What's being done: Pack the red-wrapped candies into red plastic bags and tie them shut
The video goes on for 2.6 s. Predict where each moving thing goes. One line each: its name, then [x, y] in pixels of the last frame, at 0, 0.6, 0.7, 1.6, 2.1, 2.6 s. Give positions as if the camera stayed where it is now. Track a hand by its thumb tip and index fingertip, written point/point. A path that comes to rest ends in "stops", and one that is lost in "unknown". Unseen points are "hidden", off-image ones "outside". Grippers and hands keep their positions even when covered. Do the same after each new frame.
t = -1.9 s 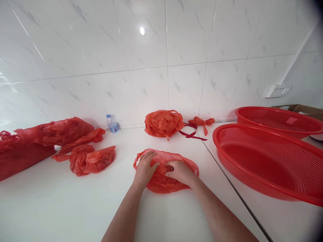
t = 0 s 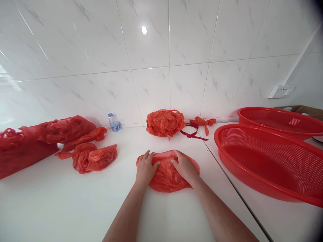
left hand: [157, 162]/[155, 152] [147, 154]/[146, 154] [147, 154]/[147, 156] [144, 155]/[142, 151] stops
right hand: [174, 159]/[173, 151] [174, 161]/[171, 161] [174, 162]/[170, 160] [171, 162]/[169, 166] [172, 163]/[170, 168] [173, 160]/[168, 160]

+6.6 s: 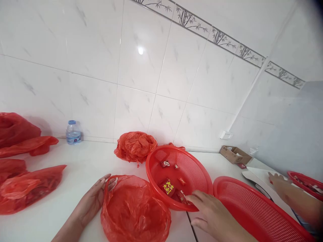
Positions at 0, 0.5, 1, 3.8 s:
red plastic bag: [135, 210] [134, 212] [135, 212] [134, 221]
red plastic colander basket: [255, 212] hidden hidden [223, 169]
red plastic colander basket: [178, 177] [222, 238] stops
red candy packets with yellow lettering: [169, 187] [169, 187] [169, 187] [205, 204]

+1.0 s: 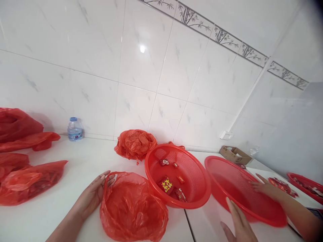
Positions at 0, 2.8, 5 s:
red plastic bag: [133, 207] [133, 216] [133, 215]
red candy packets with yellow lettering: [167, 185] [202, 202] [127, 211]

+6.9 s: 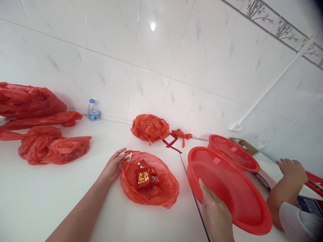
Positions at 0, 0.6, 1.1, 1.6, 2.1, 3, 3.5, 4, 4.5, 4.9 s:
red plastic bag: [149, 180] [148, 181] [149, 182] [164, 173] [163, 175] [155, 177] [154, 160] [154, 165] [153, 171] [152, 174]
red candy packets with yellow lettering: [144, 177] [144, 177] [144, 177] hidden hidden hidden hidden [153, 173] [152, 178] [151, 180]
left hand: [126, 154]/[126, 149] [126, 154]/[126, 149] [129, 158]/[128, 152] [150, 121]/[147, 112] [172, 143]/[180, 133] [145, 180]/[147, 165] [147, 151]/[147, 148] [145, 154]/[146, 153] [146, 155]/[148, 156] [146, 155]/[148, 159]
right hand: [208, 198]/[201, 181] [179, 203]/[178, 185] [175, 217]/[169, 197] [204, 171]/[206, 154] [197, 172]/[195, 163] [169, 176]/[167, 169] [168, 155]/[165, 154] [171, 154]/[167, 159] [167, 155]/[163, 155] [166, 155]/[167, 165]

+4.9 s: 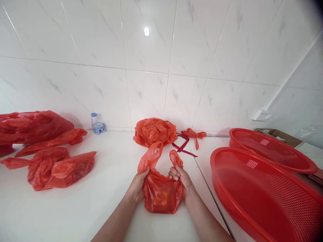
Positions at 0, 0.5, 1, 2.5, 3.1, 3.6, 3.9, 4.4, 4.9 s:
red plastic bag: [161, 190] [162, 198] [163, 202] [162, 203] [162, 204] [162, 203] [164, 201] [162, 194] [163, 198]
red candy packets with yellow lettering: [161, 198] [160, 205] hidden [159, 206] [159, 208] [159, 206] stops
left hand: [151, 167]/[155, 171] [155, 176]/[150, 179] unknown
right hand: [176, 163]/[179, 176] [173, 165]/[170, 176] [163, 176]/[158, 170] [160, 177]/[158, 169] [158, 182]/[159, 168] [163, 177]/[162, 177] [164, 174]/[162, 169] [182, 162]/[182, 160] [169, 186]/[161, 170]

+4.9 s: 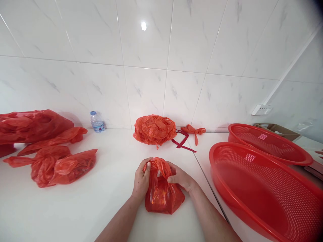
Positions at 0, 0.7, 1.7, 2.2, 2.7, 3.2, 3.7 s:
left hand: [150, 163]/[155, 160] [156, 166]/[161, 162] [153, 164]/[157, 163] [155, 167]/[160, 163] [159, 168]/[164, 165] [158, 169]/[162, 164] [156, 167]/[160, 162]
right hand: [169, 180]/[161, 165] [163, 173]/[164, 172] [170, 179]/[165, 176] [164, 172]/[165, 172] [168, 169]/[169, 170] [168, 172]/[166, 166] [174, 162]/[174, 161]

